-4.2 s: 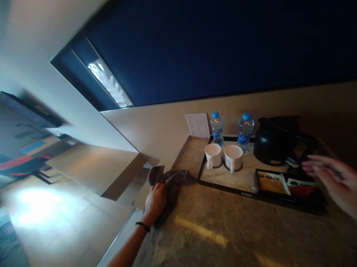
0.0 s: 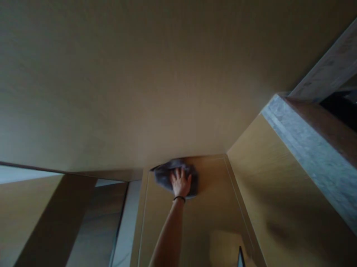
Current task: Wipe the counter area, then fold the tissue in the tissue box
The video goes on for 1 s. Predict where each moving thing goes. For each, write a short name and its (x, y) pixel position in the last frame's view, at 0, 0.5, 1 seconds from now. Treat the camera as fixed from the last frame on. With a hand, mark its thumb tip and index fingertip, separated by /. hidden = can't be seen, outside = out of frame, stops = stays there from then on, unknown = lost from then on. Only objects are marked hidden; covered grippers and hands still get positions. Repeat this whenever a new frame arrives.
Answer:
grey cleaning cloth: (175, 176) (185, 203) outside

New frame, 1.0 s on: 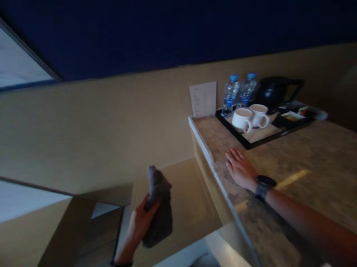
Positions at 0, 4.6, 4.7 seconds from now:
grey cleaning cloth: (158, 208) outside outside
right hand: (226, 162)/(225, 152) (318, 227)/(297, 211) (318, 228)/(298, 211)

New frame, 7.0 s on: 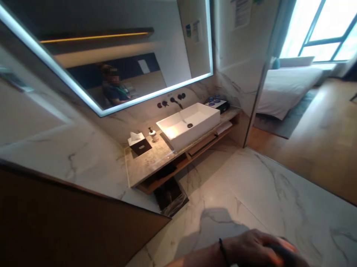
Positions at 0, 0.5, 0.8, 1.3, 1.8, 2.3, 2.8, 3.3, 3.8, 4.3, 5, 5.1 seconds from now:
grey cleaning cloth: (284, 254) (189, 158) (146, 136) (150, 159) (143, 162) (125, 145) stops
white tissue: (134, 136) (134, 136) (134, 136) (134, 136) (129, 138) (132, 138) (130, 139) (131, 140) (131, 143) (128, 143) stops
left hand: outside/(296, 258) (159, 165)/(161, 168) (112, 156)/(107, 159) (162, 157)/(154, 157) (137, 175)/(136, 170) (131, 143)/(129, 142) (127, 147)/(129, 145) (125, 149)/(129, 145) (126, 149)/(128, 148) (124, 146)/(127, 144) (126, 144)/(128, 143) (130, 147)/(131, 143)

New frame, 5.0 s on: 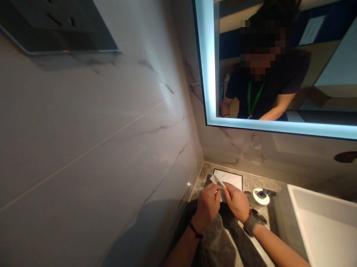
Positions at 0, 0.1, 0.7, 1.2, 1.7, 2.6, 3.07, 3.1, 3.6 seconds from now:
white tissue: (218, 182) (218, 182) (226, 188) (225, 189) (227, 189) stops
left hand: (216, 188)/(221, 186) (217, 193)/(224, 185) (221, 188)/(224, 191) (219, 186)/(221, 190) (221, 188)/(224, 191) (220, 185)/(226, 184) (218, 185)/(226, 183) (218, 185)/(226, 182) (213, 212)/(214, 198)
right hand: (225, 188)/(221, 186) (225, 189)/(220, 186) (234, 192)/(228, 189) (234, 192)/(228, 190) (238, 192)/(230, 188) (233, 185)/(231, 190) (234, 185)/(232, 185) (234, 185)/(232, 185) (242, 193)/(240, 186)

